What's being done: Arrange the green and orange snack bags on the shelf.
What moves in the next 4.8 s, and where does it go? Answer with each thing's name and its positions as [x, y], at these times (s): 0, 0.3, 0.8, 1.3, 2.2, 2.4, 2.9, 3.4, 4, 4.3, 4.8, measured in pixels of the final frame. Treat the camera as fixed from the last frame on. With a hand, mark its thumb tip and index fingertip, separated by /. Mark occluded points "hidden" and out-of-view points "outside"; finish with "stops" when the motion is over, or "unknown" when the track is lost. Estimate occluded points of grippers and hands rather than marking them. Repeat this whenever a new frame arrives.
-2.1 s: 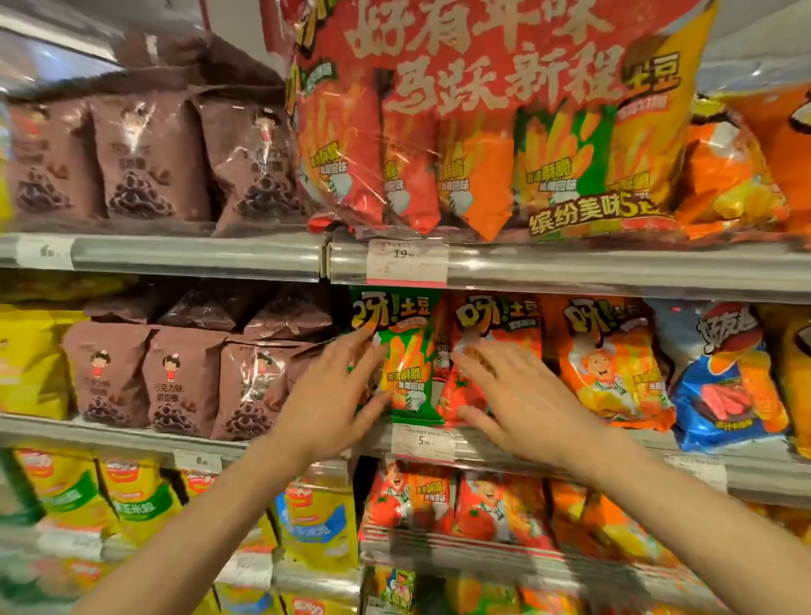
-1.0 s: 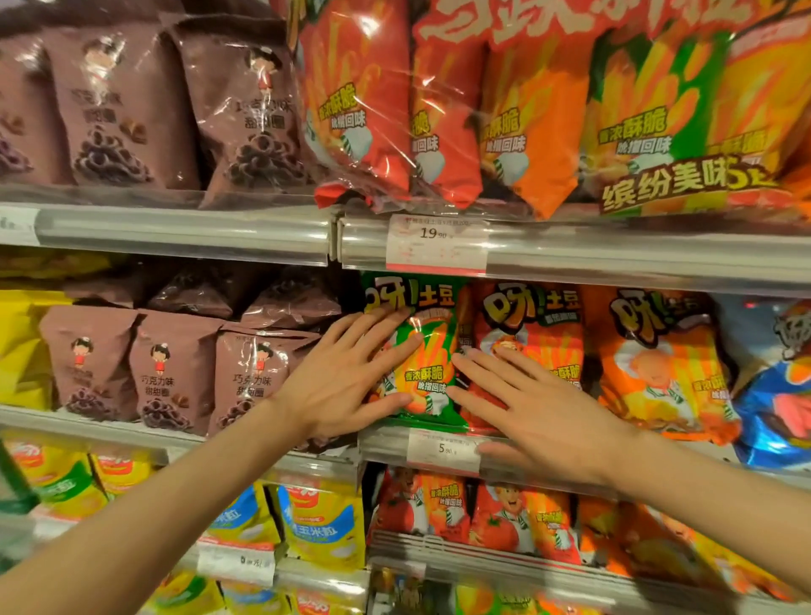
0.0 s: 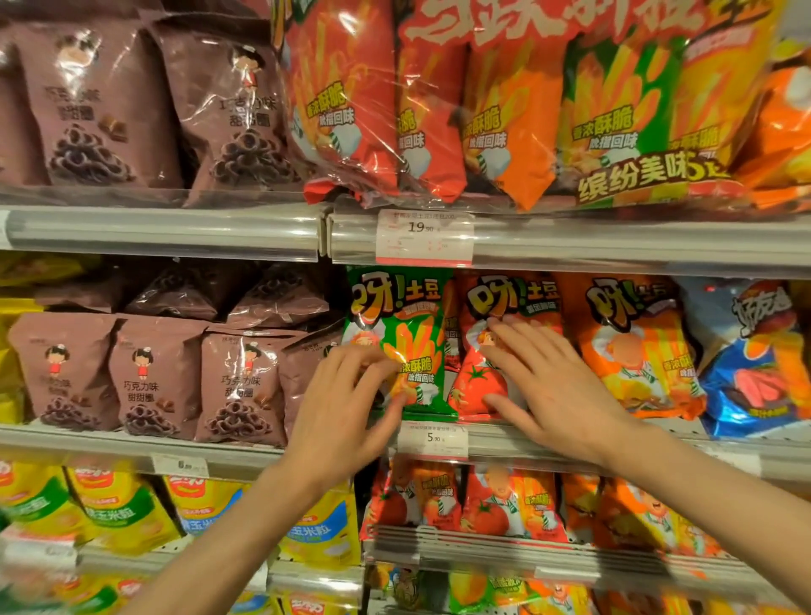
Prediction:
blue potato chip bag: [745, 355] [745, 355] [745, 355] [745, 355] [745, 355] [745, 355] [745, 355] [737, 350] [740, 349] [739, 348] [729, 348]
left hand: [403, 393]/[395, 368] [437, 454]/[427, 504] [417, 428]/[434, 486] [419, 435]/[456, 487] [731, 541]/[742, 540] [735, 506]/[739, 517] [705, 451]/[714, 473] [703, 452]/[731, 482] [704, 453]/[728, 481] [699, 454]/[720, 482] [699, 459]/[717, 478]
right hand: [487, 395]/[489, 348] [526, 381]/[540, 331] [522, 381]/[534, 331] [525, 390]/[541, 339] outside outside [806, 468]/[809, 430] [752, 400]/[756, 344] [733, 413]/[698, 359] [732, 421]/[683, 365] [774, 387]/[790, 342]

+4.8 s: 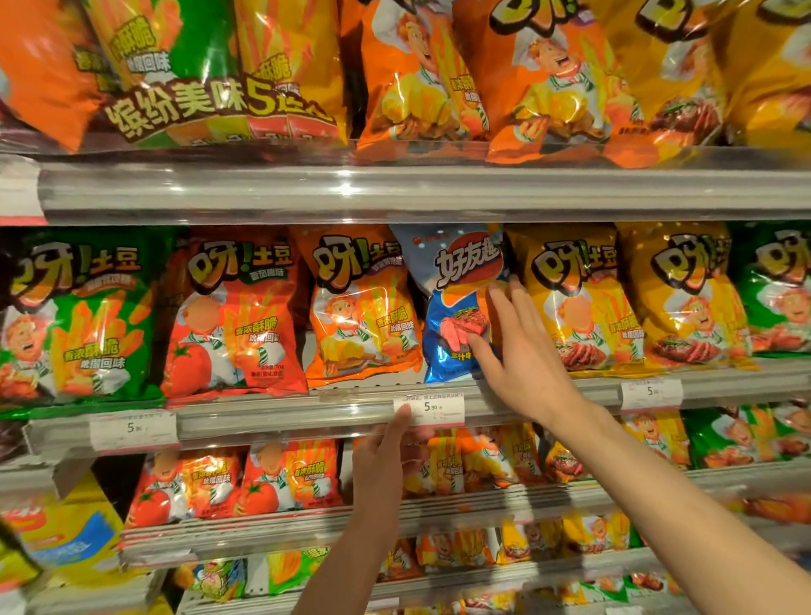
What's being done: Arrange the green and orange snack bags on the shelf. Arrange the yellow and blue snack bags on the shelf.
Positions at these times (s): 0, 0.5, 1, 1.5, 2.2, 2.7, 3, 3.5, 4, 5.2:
left hand: [410, 408]/[426, 423] [429, 407]/[443, 430] [426, 409]/[440, 445] [494, 489]/[469, 446] [675, 443]/[656, 433] [605, 393]/[590, 356] [598, 386]/[585, 346] [620, 355]/[594, 320] [609, 384]/[600, 366] [664, 387]/[670, 409]
right hand: [473, 333]/[491, 289] [459, 337]/[483, 291] [469, 378]/[496, 321] [557, 521]/[569, 454] [757, 440]/[733, 407] [680, 426]/[656, 391] [676, 429]/[658, 391] [675, 431]/[649, 392] [691, 424]/[659, 388] [705, 328]/[727, 279]

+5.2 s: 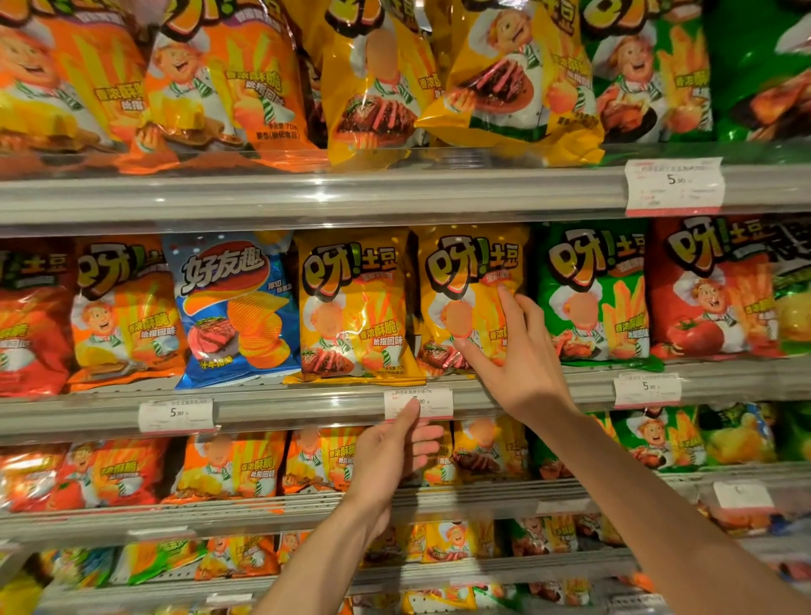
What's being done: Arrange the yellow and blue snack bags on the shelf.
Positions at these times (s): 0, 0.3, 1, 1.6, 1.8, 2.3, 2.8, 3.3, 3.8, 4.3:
left hand: [415, 398]/[435, 420] [417, 398]/[436, 421] [454, 471]/[443, 445] [661, 468]/[632, 445] [651, 436]/[643, 438] [627, 386]/[641, 401] [608, 364]/[598, 369] [623, 326]/[608, 284] [614, 330]/[597, 288] [655, 396]/[668, 425]
right hand: [462, 336]/[505, 283] [462, 342]/[507, 288] [539, 504]/[557, 447] [762, 474]/[728, 439] [784, 454]/[750, 420] [685, 411]/[671, 379] [675, 411]/[667, 380] [686, 402]/[672, 379] [687, 402]/[672, 379] [713, 401]/[691, 376]

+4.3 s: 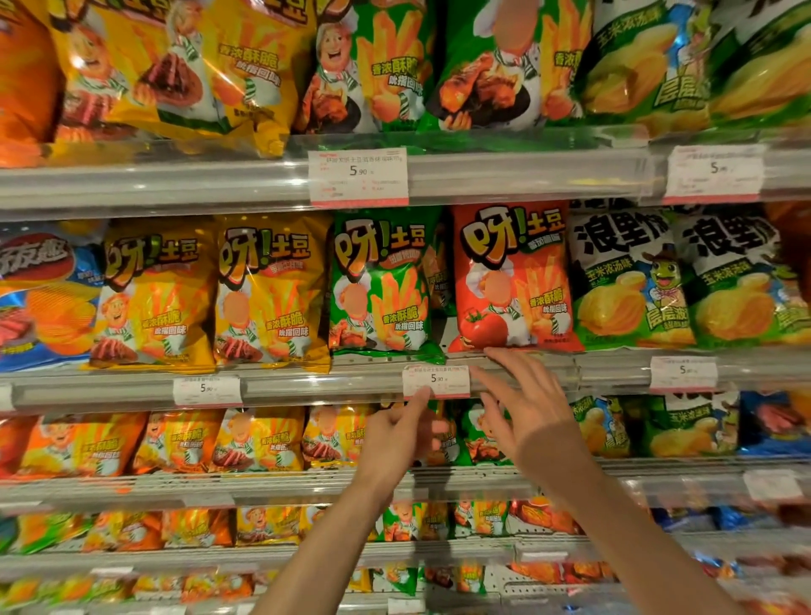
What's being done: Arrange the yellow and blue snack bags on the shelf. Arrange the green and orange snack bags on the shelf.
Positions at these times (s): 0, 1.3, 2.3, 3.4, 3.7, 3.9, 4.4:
red tomato potato stick snack bag: [513, 278] [498, 279] [482, 277] stops
left hand: [428, 388]/[446, 418] [433, 382]/[452, 403] [552, 520]/[528, 477] [666, 416]/[660, 375] [655, 416]/[661, 377] [645, 418]/[653, 378] [649, 416]/[652, 378]
right hand: [489, 395]/[477, 369] [489, 341]/[544, 281] [625, 540]/[622, 509] [733, 398]/[712, 357] [744, 369]/[720, 336] [703, 348]/[686, 307] [672, 336]/[651, 296]

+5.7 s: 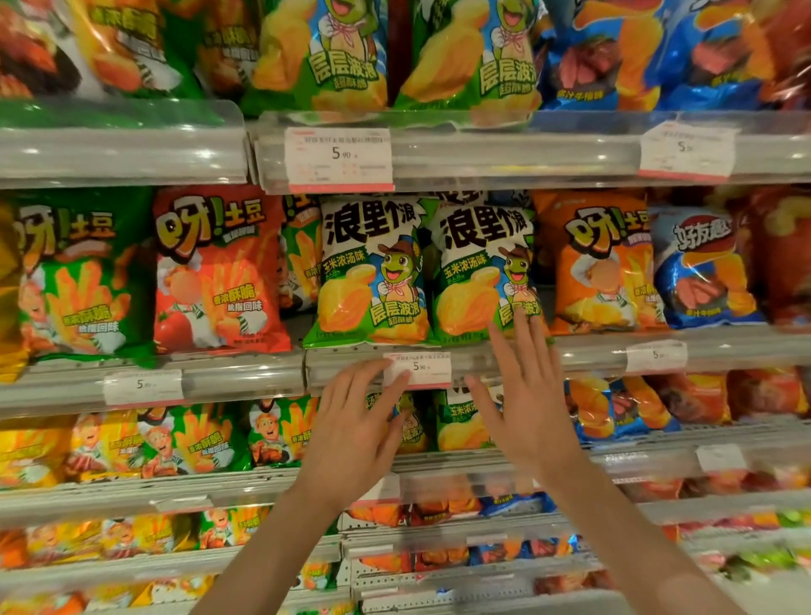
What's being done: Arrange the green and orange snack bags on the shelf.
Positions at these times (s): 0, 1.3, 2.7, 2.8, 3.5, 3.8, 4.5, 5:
left hand: [398, 413]/[402, 375] [641, 463]/[604, 432] [635, 383]/[635, 340] [638, 384]/[636, 341] [637, 387]/[640, 342] [649, 380]/[648, 343] [639, 381]/[643, 340] [664, 393]/[642, 353]
right hand: [473, 375]/[494, 324] [718, 484]/[701, 453] [713, 362]/[689, 328] [711, 344]/[690, 310] [676, 304]/[655, 261] [724, 303]/[715, 264] [705, 303]/[711, 259] [731, 359]/[736, 320]

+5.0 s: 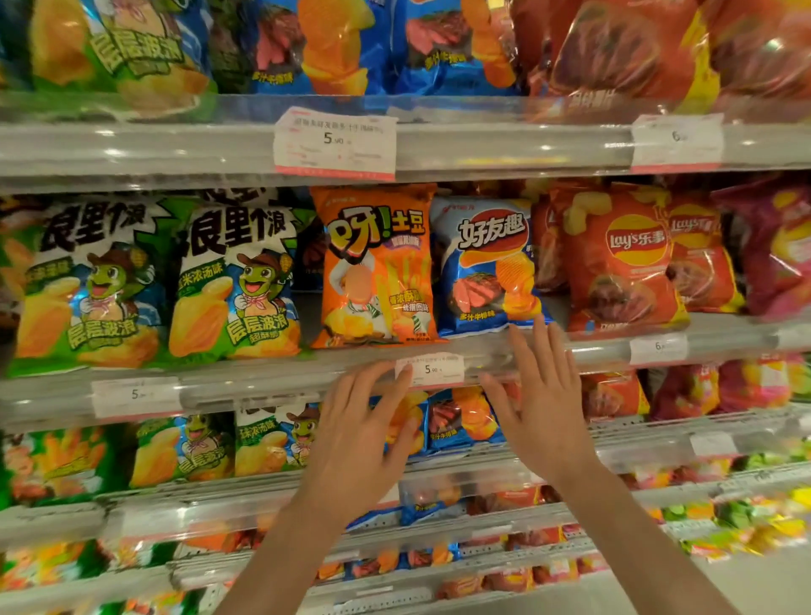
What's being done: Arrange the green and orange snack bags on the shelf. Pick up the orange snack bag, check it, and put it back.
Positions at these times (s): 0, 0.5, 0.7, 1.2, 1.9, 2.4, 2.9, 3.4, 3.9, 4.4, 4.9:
orange potato stick snack bag: [378, 266] [378, 266] [378, 266] [378, 266] [388, 261] [384, 297] [367, 394] [108, 531] outside outside outside
left hand: [410, 415]/[404, 369] [412, 446]/[395, 387] [414, 442]/[387, 385] [371, 322]/[343, 280] [380, 265]/[329, 229] [361, 330]/[338, 292] [359, 447]/[308, 410] outside unknown
right hand: [488, 375]/[514, 328] [494, 459]/[520, 397] [506, 451]/[524, 394] [505, 350]/[510, 310] [416, 283]/[436, 243] [439, 330]/[437, 304] [441, 425]/[428, 381] [222, 543]/[209, 479] outside outside outside

